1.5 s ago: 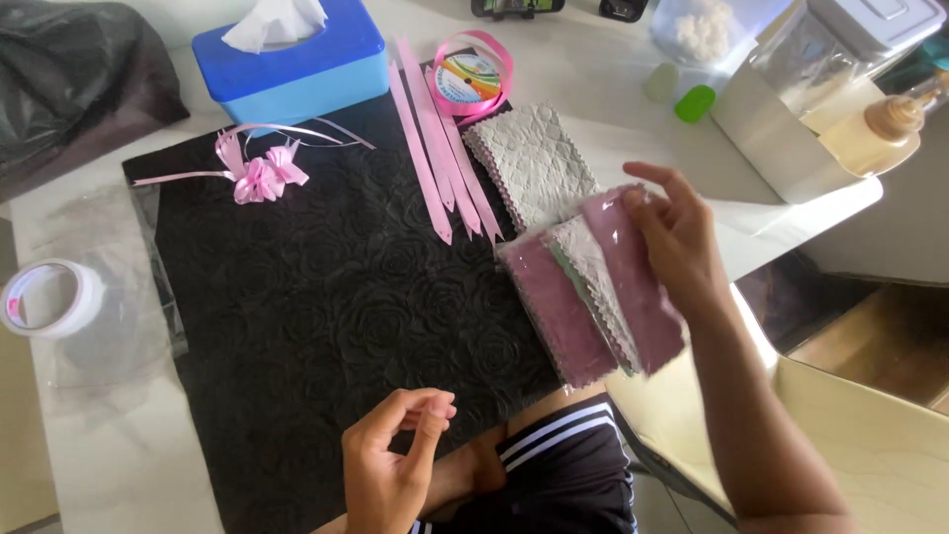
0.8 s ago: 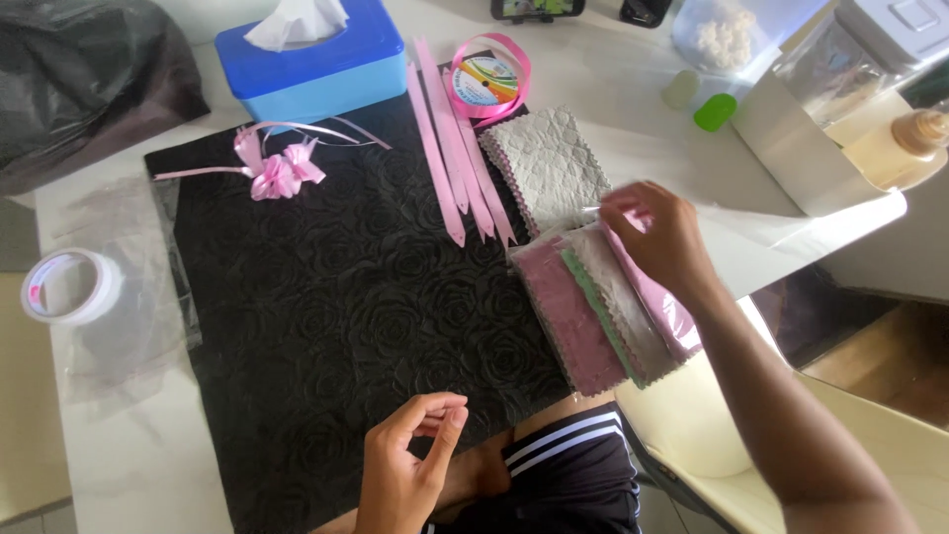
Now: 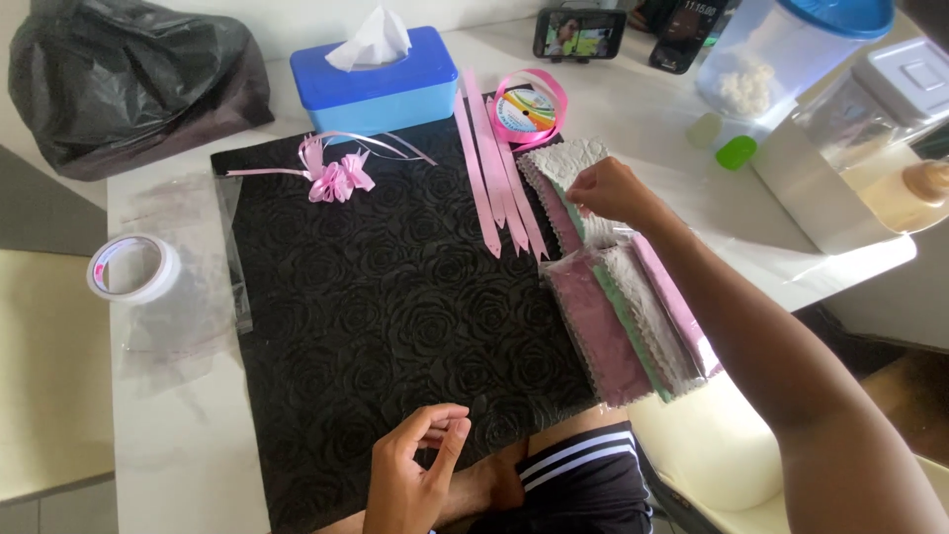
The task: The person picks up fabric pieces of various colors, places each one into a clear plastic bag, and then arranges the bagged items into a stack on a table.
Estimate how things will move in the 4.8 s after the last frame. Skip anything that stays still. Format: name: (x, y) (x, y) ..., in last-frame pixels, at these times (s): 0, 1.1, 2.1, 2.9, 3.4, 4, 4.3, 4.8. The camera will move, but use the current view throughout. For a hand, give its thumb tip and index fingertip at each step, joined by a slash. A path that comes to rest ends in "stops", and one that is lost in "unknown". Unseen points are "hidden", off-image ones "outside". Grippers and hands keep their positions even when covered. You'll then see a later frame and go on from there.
green and grey fabric piece: (578, 181) (443, 463) (372, 408) (371, 388) (348, 389) (345, 404) (349, 409) (359, 402)
left hand: (464, 423)/(470, 416) (448, 462)/(413, 449) (360, 459)/(353, 463) (324, 422)/(317, 428) (383, 421)/(366, 378) (361, 438)/(303, 410) (198, 391)/(185, 354) (145, 349)/(153, 331)
right hand: (573, 195)/(573, 206) (479, 463)/(479, 436) (449, 386)/(436, 370) (424, 332)/(440, 327) (410, 370)/(383, 339) (404, 406)/(392, 340) (405, 396)/(394, 349) (429, 383)/(418, 355)

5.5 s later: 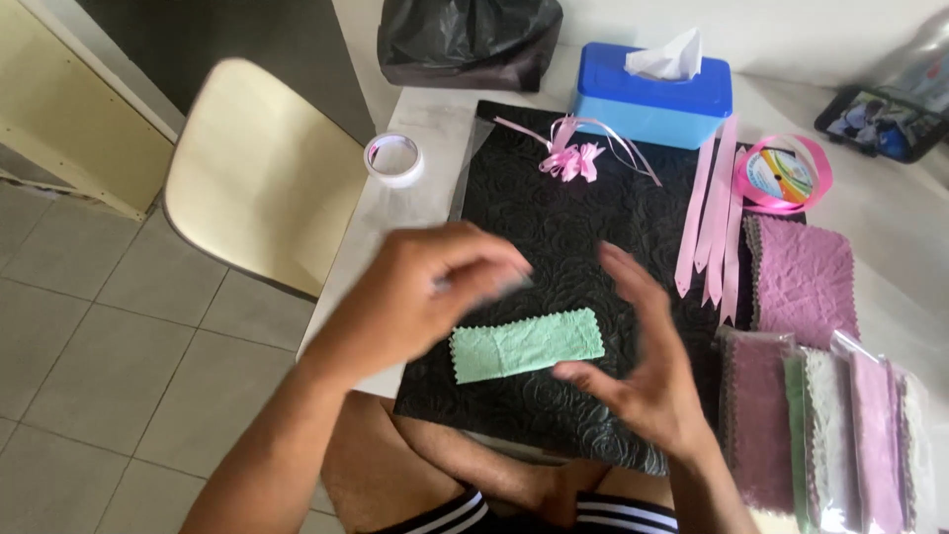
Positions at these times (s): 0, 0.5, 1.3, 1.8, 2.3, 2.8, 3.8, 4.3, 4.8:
green and grey fabric piece: (526, 344) (526, 344) (517, 347) (542, 369) (579, 352) (598, 380) (590, 409) (592, 406) (576, 410)
clear plastic bag: (497, 274) (569, 254) (472, 297) (472, 278) (476, 284) (497, 302) (508, 314) (489, 307) (484, 327)
left hand: (512, 273)/(524, 266) (551, 401)/(560, 379) (470, 337)/(464, 333) (465, 321)/(459, 310) (492, 350)/(478, 332) (493, 351)/(459, 335) (532, 353)/(520, 339) (522, 340)/(523, 335) (517, 349)/(539, 345)
right hand: (564, 372)/(603, 261) (557, 259)/(545, 260) (502, 364)/(499, 332) (511, 359)/(491, 316) (552, 324)/(545, 266) (572, 351)/(587, 319) (559, 373)/(569, 362) (581, 375)/(592, 378) (553, 374)/(568, 375)

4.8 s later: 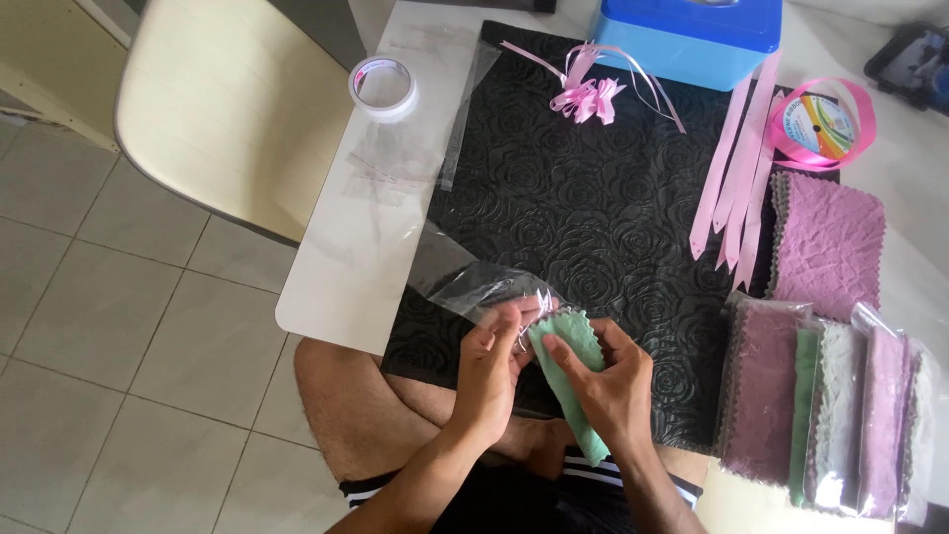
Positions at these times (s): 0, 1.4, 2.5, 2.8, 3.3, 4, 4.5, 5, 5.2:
green and grey fabric piece: (572, 378) (566, 378) (552, 356) (557, 349) (559, 344) (557, 336) (542, 325) (540, 331) (552, 340)
clear plastic bag: (477, 286) (485, 296) (493, 271) (505, 278) (507, 275) (515, 280) (514, 286) (517, 298) (530, 311)
left hand: (513, 312)/(537, 307) (553, 352)/(566, 350) (533, 342)/(536, 348) (560, 363)/(580, 355) (551, 350)/(578, 345) (554, 352)/(575, 334) (546, 356)/(558, 349) (542, 362)/(561, 350) (555, 388)/(560, 411)
right hand: (550, 339)/(566, 339) (557, 316)/(577, 315) (553, 344)/(562, 318) (555, 329)/(569, 312) (552, 329)/(570, 316) (552, 327)/(569, 305) (551, 325)/(573, 304) (557, 339)/(567, 336) (579, 336)/(586, 307)

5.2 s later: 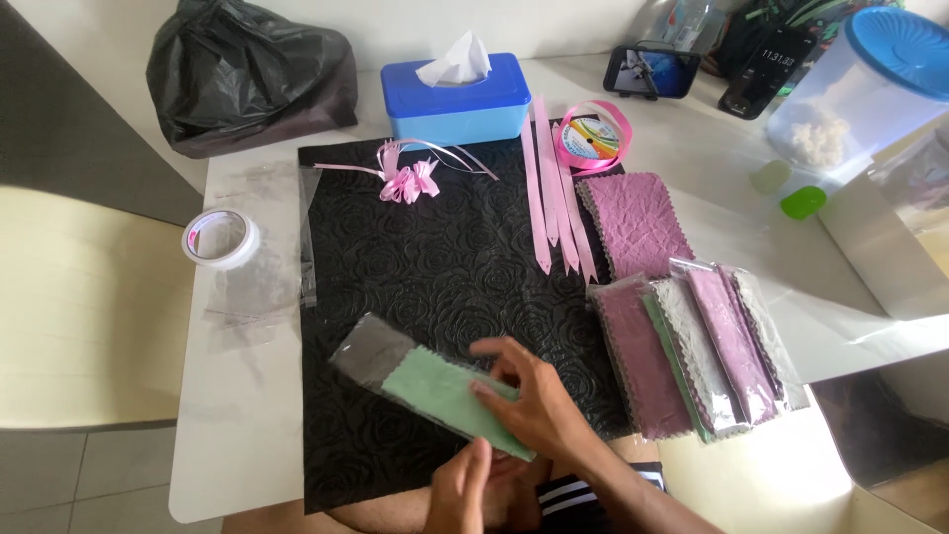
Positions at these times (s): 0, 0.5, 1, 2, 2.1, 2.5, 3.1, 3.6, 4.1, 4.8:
green and grey fabric piece: (457, 400) (504, 439) (494, 516) outside outside outside outside outside outside outside
clear plastic bag: (427, 384) (504, 439) (494, 516) outside outside outside outside outside outside outside
left hand: (479, 443)/(495, 462) (449, 455)/(448, 436) (484, 501)/(470, 495) outside outside outside/(526, 532) outside outside outside/(575, 512) outside
right hand: (474, 387)/(471, 358) (546, 397)/(494, 383) (551, 529)/(536, 464) outside outside/(605, 533) outside/(553, 513) outside outside (642, 501)/(627, 517) outside

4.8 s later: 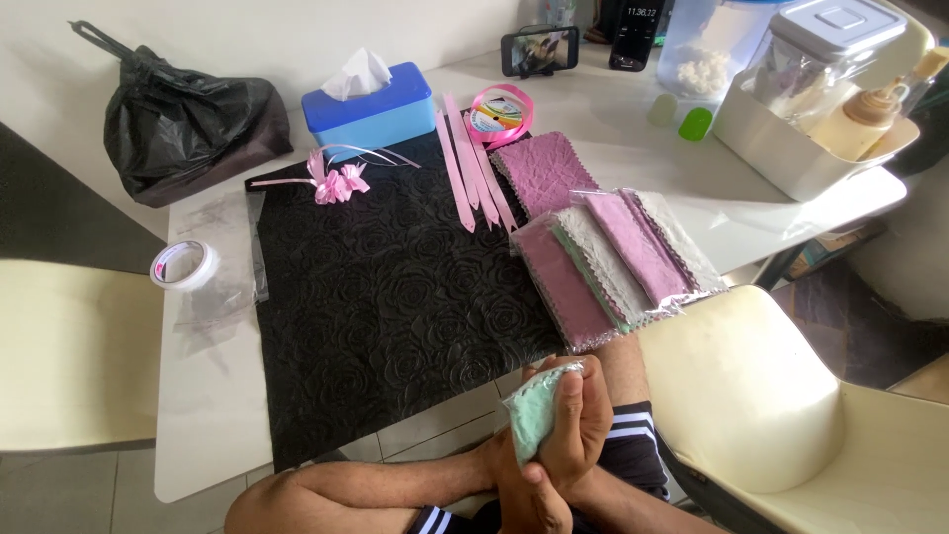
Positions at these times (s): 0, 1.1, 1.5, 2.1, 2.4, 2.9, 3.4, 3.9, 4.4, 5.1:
green and grey fabric piece: (534, 412) (529, 409) (503, 434) (430, 428) (494, 433) (564, 388) (654, 240) (616, 248) stops
clear plastic bag: (534, 409) (529, 406) (503, 431) (425, 425) (494, 429) (564, 388) (654, 240) (618, 247) stops
pink and grey fabric piece: (541, 172) (541, 172) (541, 172) (541, 172) (541, 172) (541, 172) (541, 172) (541, 172) (534, 168) (586, 164)
left hand: (552, 420)/(534, 472) (535, 449)/(515, 419) (518, 444)/(486, 379) (357, 394)/(385, 376) (459, 397)/(480, 381) (465, 406)/(497, 411) (523, 426)/(536, 428) (517, 434)/(527, 430) (496, 444)/(506, 437) (482, 452)/(489, 439)
right hand: (578, 376)/(546, 386) (572, 373)/(550, 379) (525, 402)/(527, 405) (510, 426)/(517, 428) (514, 421)/(514, 372) (594, 331)/(588, 331) (648, 216)/(655, 202) (656, 188)/(652, 185) (528, 210)/(544, 203) (538, 133)/(551, 139)

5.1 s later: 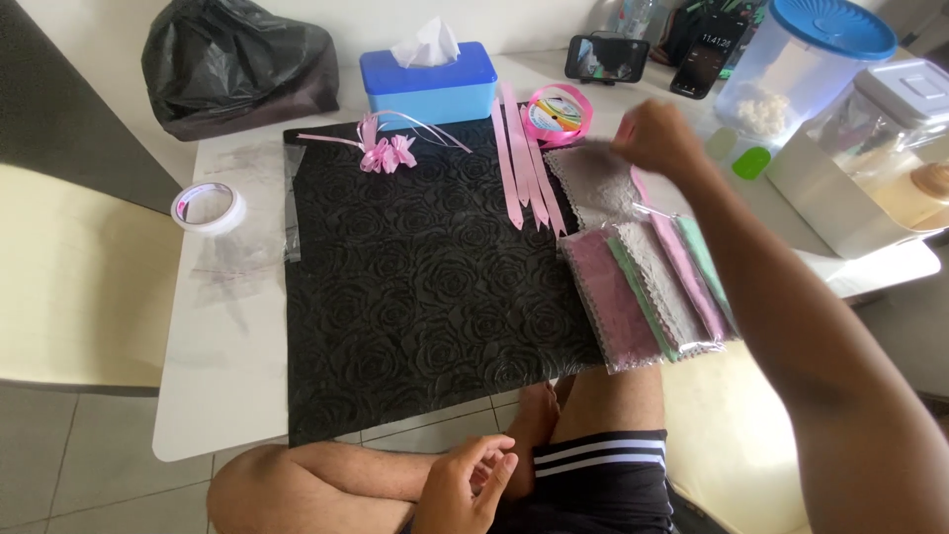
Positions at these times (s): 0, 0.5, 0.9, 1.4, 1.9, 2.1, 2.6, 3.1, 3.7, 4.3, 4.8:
pink and grey fabric piece: (652, 181) (565, 362) (481, 393) (428, 333) (426, 330) (426, 328) (418, 326) (420, 327) stops
left hand: (514, 458)/(516, 445) (531, 390)/(482, 292) (486, 366)/(473, 352) (411, 376)/(413, 370) (380, 330)/(375, 342) (376, 323)/(371, 336) (419, 351)/(423, 320) (461, 370)/(426, 320) (442, 368)/(390, 329) (437, 368)/(401, 325) (429, 360)/(420, 333)
right hand: (605, 141)/(617, 149) (546, 328)/(540, 326) (500, 350)/(486, 336) (502, 343)/(483, 339) (488, 304)/(492, 306) (487, 305)/(500, 302) (465, 338)/(453, 309) (456, 370)/(452, 308) (457, 360)/(462, 300) (463, 357)/(456, 308) (473, 338)/(462, 306)

